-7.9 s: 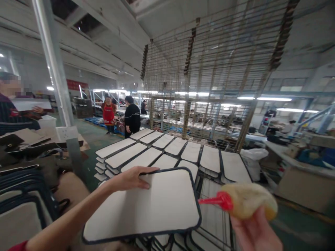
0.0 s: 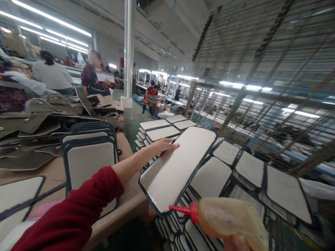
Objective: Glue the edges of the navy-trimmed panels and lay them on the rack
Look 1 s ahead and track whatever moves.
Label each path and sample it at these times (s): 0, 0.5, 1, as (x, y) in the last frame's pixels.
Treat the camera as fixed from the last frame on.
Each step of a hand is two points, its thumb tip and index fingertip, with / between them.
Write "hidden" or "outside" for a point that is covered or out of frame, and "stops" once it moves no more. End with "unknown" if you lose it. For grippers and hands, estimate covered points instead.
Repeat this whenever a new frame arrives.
glue squeeze bottle with red nozzle: hidden (244, 173) (218, 205)
navy-trimmed white panel: (179, 166) (180, 178) (189, 174)
left hand: (182, 146)/(181, 143) (187, 155)/(182, 152) (190, 159)/(191, 152)

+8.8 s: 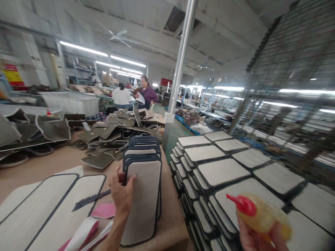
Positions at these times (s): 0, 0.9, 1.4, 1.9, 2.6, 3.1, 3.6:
glue squeeze bottle with red nozzle: (260, 216) outside (290, 229) (276, 220) (305, 234) (306, 240) (313, 245)
navy-trimmed white panel: (141, 200) outside outside outside (142, 249) (134, 244) (131, 242)
left hand: (135, 172)/(123, 166) outside outside outside outside (192, 234)/(195, 227) (193, 230)/(190, 224)
right hand: (274, 218)/(262, 208) outside (319, 241)/(277, 191) (288, 228)/(259, 177) (321, 249)/(307, 203) outside/(319, 217) outside/(325, 217)

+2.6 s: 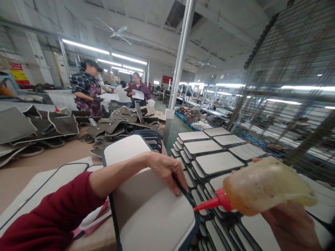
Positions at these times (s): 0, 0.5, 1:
glue squeeze bottle with red nozzle: (262, 188) (267, 196) (267, 195)
navy-trimmed white panel: (147, 199) (141, 197) (138, 196)
left hand: (180, 202)/(189, 204) (182, 190)/(186, 190) (183, 188)/(182, 189)
right hand: (267, 193)/(268, 169) (269, 202)/(278, 181) (272, 197)/(279, 178)

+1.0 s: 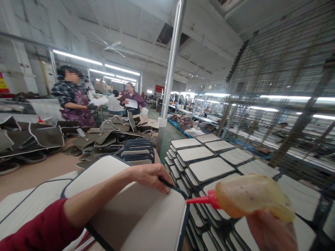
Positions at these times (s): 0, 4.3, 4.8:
glue squeeze bottle with red nozzle: (250, 197) (239, 200) (233, 199)
navy-trimmed white panel: (128, 211) (149, 207) (146, 210)
left hand: (174, 198)/(174, 198) (168, 160)/(166, 163) (167, 159)/(163, 162)
right hand: (253, 199)/(258, 180) (239, 204)/(250, 196) (236, 204)/(242, 198)

